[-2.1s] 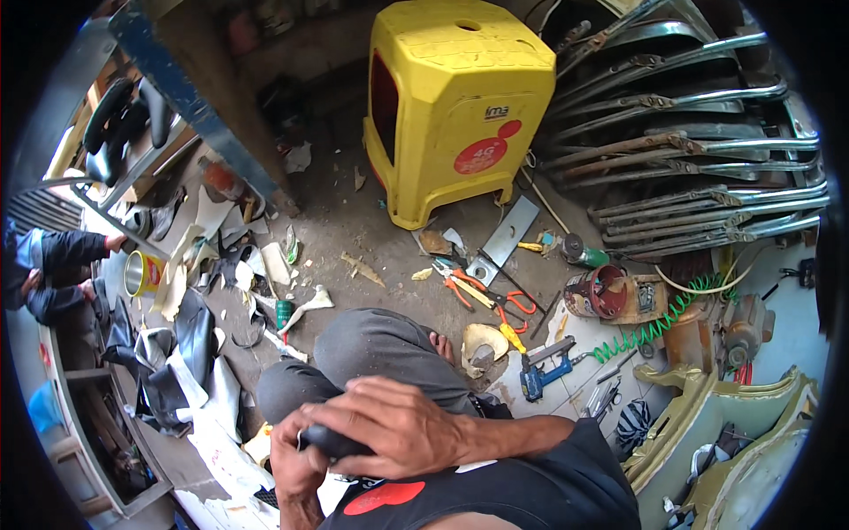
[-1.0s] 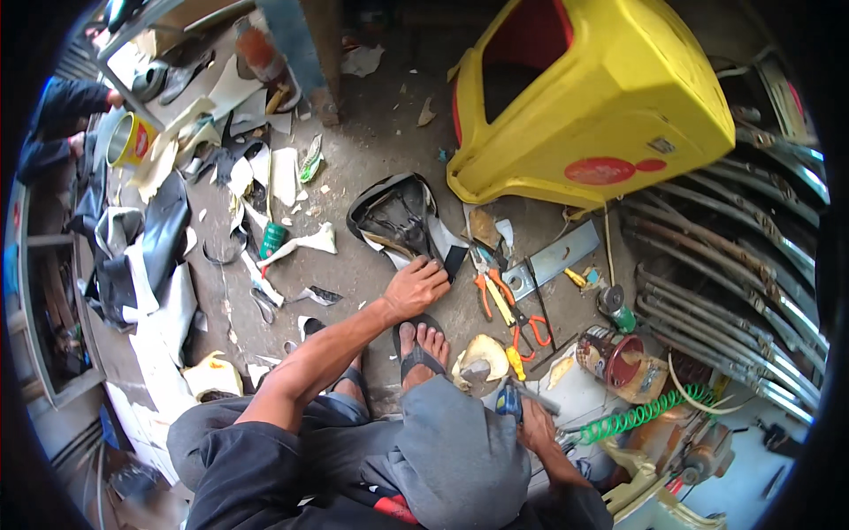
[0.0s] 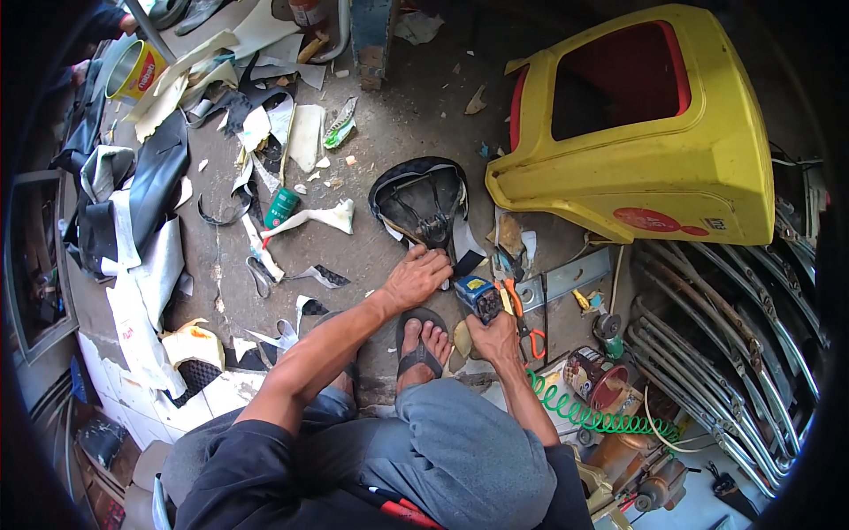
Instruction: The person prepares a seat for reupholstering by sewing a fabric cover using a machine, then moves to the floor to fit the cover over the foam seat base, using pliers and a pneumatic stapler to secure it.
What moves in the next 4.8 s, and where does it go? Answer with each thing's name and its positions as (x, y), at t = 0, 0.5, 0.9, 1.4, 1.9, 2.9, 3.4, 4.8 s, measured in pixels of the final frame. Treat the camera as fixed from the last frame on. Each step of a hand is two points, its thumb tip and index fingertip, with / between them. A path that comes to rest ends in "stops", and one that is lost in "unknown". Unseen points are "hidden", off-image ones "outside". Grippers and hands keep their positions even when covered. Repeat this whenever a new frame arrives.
black bicycle saddle with cover: (422, 209) (427, 208) (447, 180) (431, 216) (476, 214) (450, 278) (440, 227) (428, 233)
blue pneumatic stapler: (480, 301) (493, 323) (496, 371) hidden hidden hidden hidden hidden
left hand: (437, 279)/(445, 271) (433, 278)/(443, 271) (465, 220)/(487, 205) (299, 154)/(349, 142) (340, 211)/(365, 203) (434, 304)/(438, 263) (427, 287)/(438, 278) (453, 313)/(467, 292)
right hand: (470, 315)/(482, 328) (479, 344)/(489, 343) (484, 382)/(504, 365) (544, 227)/(527, 194) (370, 263)/(410, 179) (461, 305)/(477, 263) (463, 287)/(457, 270) (497, 407)/(505, 392)

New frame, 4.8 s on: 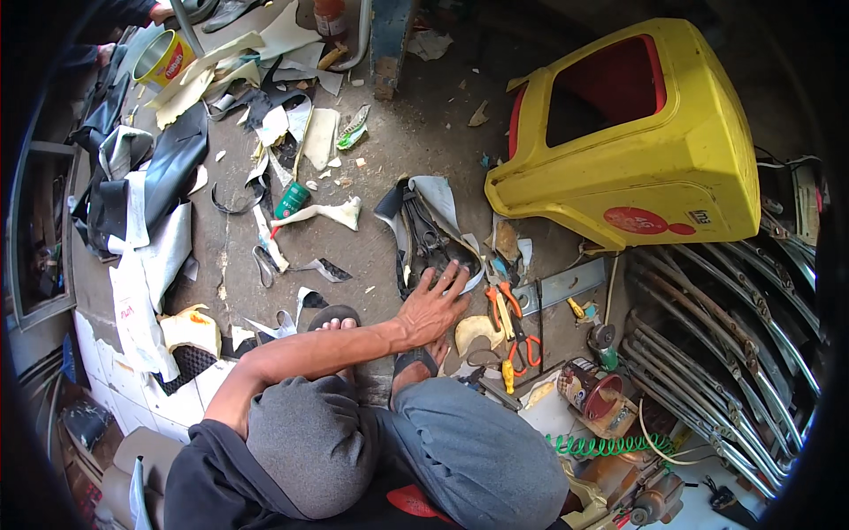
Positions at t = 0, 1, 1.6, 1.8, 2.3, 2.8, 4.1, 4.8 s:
blue pneumatic stapler: hidden (469, 302) (483, 292) (495, 294) (469, 290) (468, 295) (456, 302) (450, 302)
left hand: (449, 317)/(463, 297) (440, 306)/(444, 283) (434, 304)/(451, 282) (435, 302)/(451, 281) (430, 300)/(446, 280) (428, 306)/(444, 288) (410, 304)/(420, 296) (412, 302)/(418, 292)
right hand: (490, 415)/(497, 401) (478, 326)/(486, 298) (482, 316)/(495, 302) (494, 317)/(504, 308) (476, 315)/(489, 306) (470, 320)/(480, 313) (464, 323)/(464, 327) (456, 325)/(457, 334)

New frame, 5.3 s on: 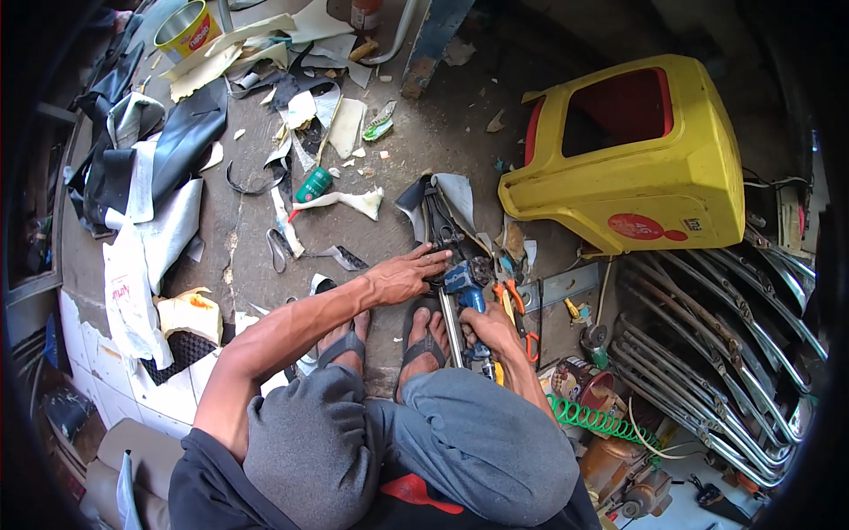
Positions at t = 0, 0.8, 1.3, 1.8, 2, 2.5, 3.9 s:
black bicycle saddle with cover: (446, 229) (446, 230) (459, 233) (528, 219) (478, 229) (436, 202) (429, 290)
blue pneumatic stapler: (467, 289) (468, 295) (504, 374) stops
left hand: (423, 292)/(432, 281) (422, 287)/(427, 278) (433, 291)/(440, 284) (461, 279)/(480, 252) (412, 198)/(426, 201) (342, 182)/(370, 172) (372, 369)/(395, 341)
right hand: (462, 315)/(463, 322) (465, 318)/(461, 326) (496, 392)/(517, 372) (602, 242)/(575, 221) (587, 210)/(573, 203) (557, 188)/(545, 190) (499, 465)/(511, 413)

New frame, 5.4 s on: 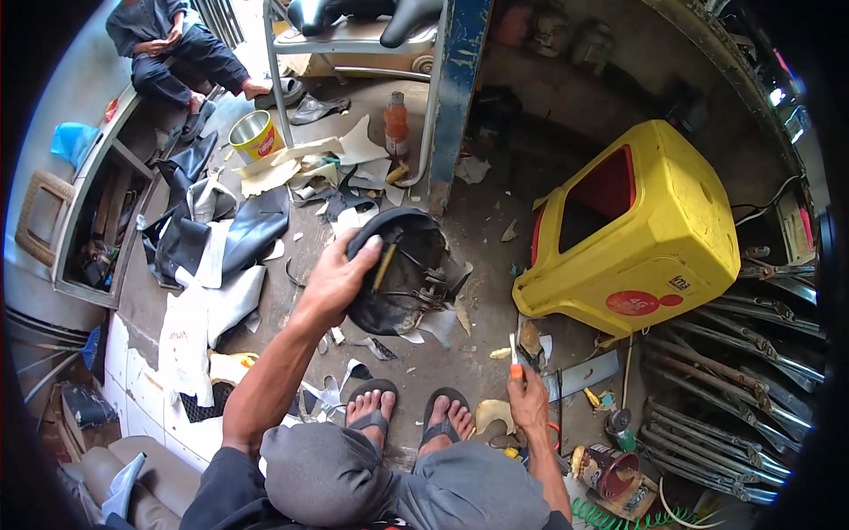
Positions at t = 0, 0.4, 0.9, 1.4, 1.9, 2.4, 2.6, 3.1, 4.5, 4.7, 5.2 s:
black bicycle saddle with cover: (401, 274) (401, 283) (383, 293) (389, 299) (406, 281) (413, 288) (408, 291) (405, 298) (427, 301) (432, 304) (412, 307)
orange-handled pliers: (516, 368) (514, 343) (516, 371) (503, 352) (553, 326) (516, 323) (474, 375) (478, 342) (465, 354) (464, 365) (457, 351)
left hand: (377, 237)/(381, 235) (381, 254)/(385, 251) (349, 263)/(354, 255) (357, 273)/(363, 267) (348, 261)/(362, 251) (359, 270)/(371, 259) (365, 275)/(370, 265) (382, 295)/(377, 271) (409, 333)/(432, 302) (420, 342)/(443, 316) (389, 302)/(397, 272)
right hand: (510, 382)/(522, 363) (494, 362)/(495, 336) (505, 378)/(519, 369) (489, 364)/(490, 361) (530, 331)/(538, 319) (499, 352)/(508, 335) (464, 372)/(464, 362) (481, 376)/(475, 346) (452, 377)/(451, 351) (450, 377)/(450, 356) (454, 383)/(446, 355)

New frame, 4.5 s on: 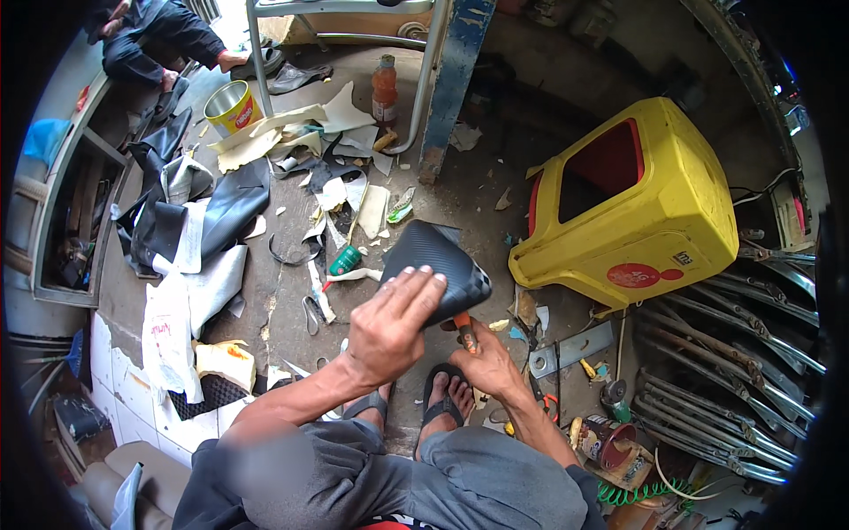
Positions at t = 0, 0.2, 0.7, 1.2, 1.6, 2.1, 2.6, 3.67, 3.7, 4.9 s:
black bicycle saddle with cover: (432, 274) (438, 277) (414, 280) (391, 284) (399, 280) (401, 276) (401, 279) (404, 285) (403, 286) (424, 322)
orange-handled pliers: (464, 327) (464, 340) (457, 325) (449, 337) (459, 337) (460, 331) (458, 336) (458, 330) (462, 333) (517, 365)
left hand: (413, 309)/(439, 275) (426, 318)/(452, 290) (389, 276)/(396, 244) (379, 255)/(385, 240) (385, 257)/(394, 237) (390, 247)/(396, 233) (394, 248)/(401, 232) (395, 255)/(394, 249) (398, 259)/(395, 250) (404, 326)/(408, 317)
right hand: (456, 353)/(452, 326) (453, 353)/(451, 330) (458, 359)/(448, 330) (455, 370)/(442, 339) (464, 365)/(450, 339) (463, 360)/(453, 329) (461, 368)/(446, 345) (463, 369)/(445, 340) (466, 369)/(449, 340) (440, 331)/(443, 326)

